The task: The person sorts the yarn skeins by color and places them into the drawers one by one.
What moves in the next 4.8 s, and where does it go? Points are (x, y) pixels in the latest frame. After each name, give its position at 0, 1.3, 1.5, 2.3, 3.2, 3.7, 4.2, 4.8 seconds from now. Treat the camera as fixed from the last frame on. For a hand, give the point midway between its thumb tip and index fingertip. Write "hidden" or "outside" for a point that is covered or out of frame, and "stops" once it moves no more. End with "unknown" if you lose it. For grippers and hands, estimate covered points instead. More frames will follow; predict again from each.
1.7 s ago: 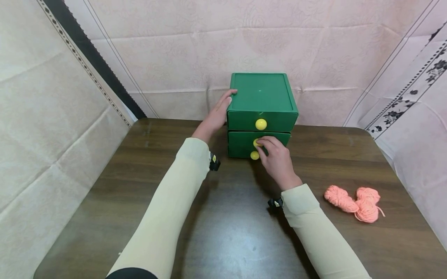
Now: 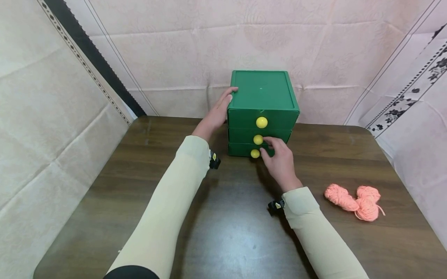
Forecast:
green bottom drawer with yellow knob: (256, 150) (256, 150) (256, 150) (256, 152) (256, 155) (255, 157) (256, 160) (256, 162)
right hand: (260, 144) (252, 152) (251, 153) (251, 155) (252, 159) (252, 162) (251, 164) (251, 167)

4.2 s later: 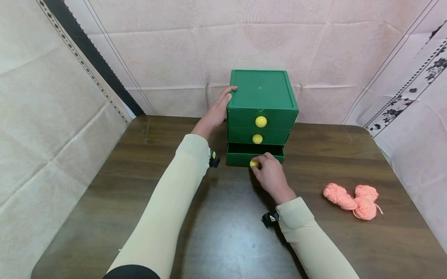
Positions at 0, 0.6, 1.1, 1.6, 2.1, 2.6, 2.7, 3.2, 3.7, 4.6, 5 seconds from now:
green bottom drawer with yellow knob: (255, 159) (255, 161) (255, 163) (255, 166) stops
right hand: (251, 164) (250, 167) (251, 170) (250, 173) (251, 175) (251, 175) (251, 175) (260, 171) (273, 167) (294, 166) (301, 167)

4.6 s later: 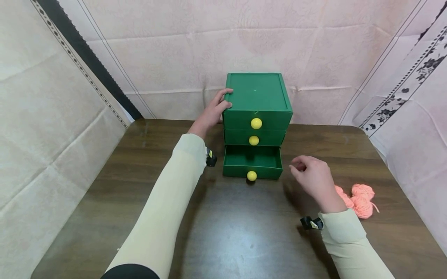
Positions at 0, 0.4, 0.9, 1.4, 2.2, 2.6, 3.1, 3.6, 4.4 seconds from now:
slim pink yarn skein: (341, 195) (341, 195) (341, 195) (341, 195) (341, 195) (336, 196) (335, 195) (335, 194) (324, 186)
right hand: (290, 166) (297, 168) (306, 171) (311, 173) (318, 183) (321, 188) (324, 193) (322, 190) (310, 180)

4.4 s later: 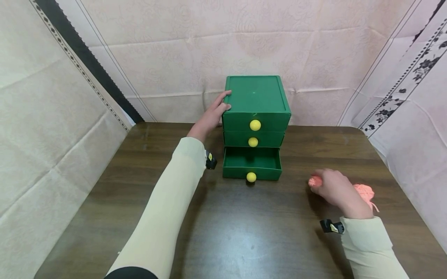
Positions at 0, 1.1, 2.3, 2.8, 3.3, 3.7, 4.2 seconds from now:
slim pink yarn skein: (323, 185) (310, 171) (297, 162) (291, 160) (285, 158) (279, 158) (274, 159)
right hand: (309, 181) (299, 166) (287, 157) (282, 155) (277, 154) (272, 154) (267, 155)

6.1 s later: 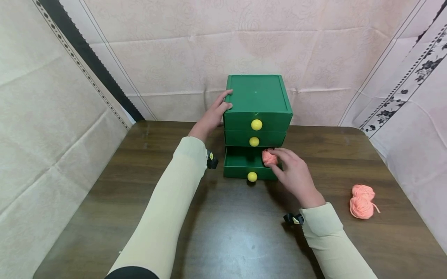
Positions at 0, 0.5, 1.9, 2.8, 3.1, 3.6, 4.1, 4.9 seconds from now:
right hand: (268, 159) (275, 159) (295, 162) (309, 166) (314, 167) (324, 170) (331, 172) (338, 177)

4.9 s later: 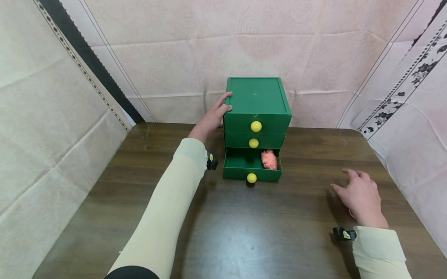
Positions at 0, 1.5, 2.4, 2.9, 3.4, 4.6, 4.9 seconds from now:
pink yarn skein with loose end: (358, 204) (346, 198) (338, 189) (335, 181) (329, 173) (310, 166) (305, 165)
right hand: (337, 178) (341, 187) (335, 182) (330, 174) (325, 166) (307, 158) (304, 157)

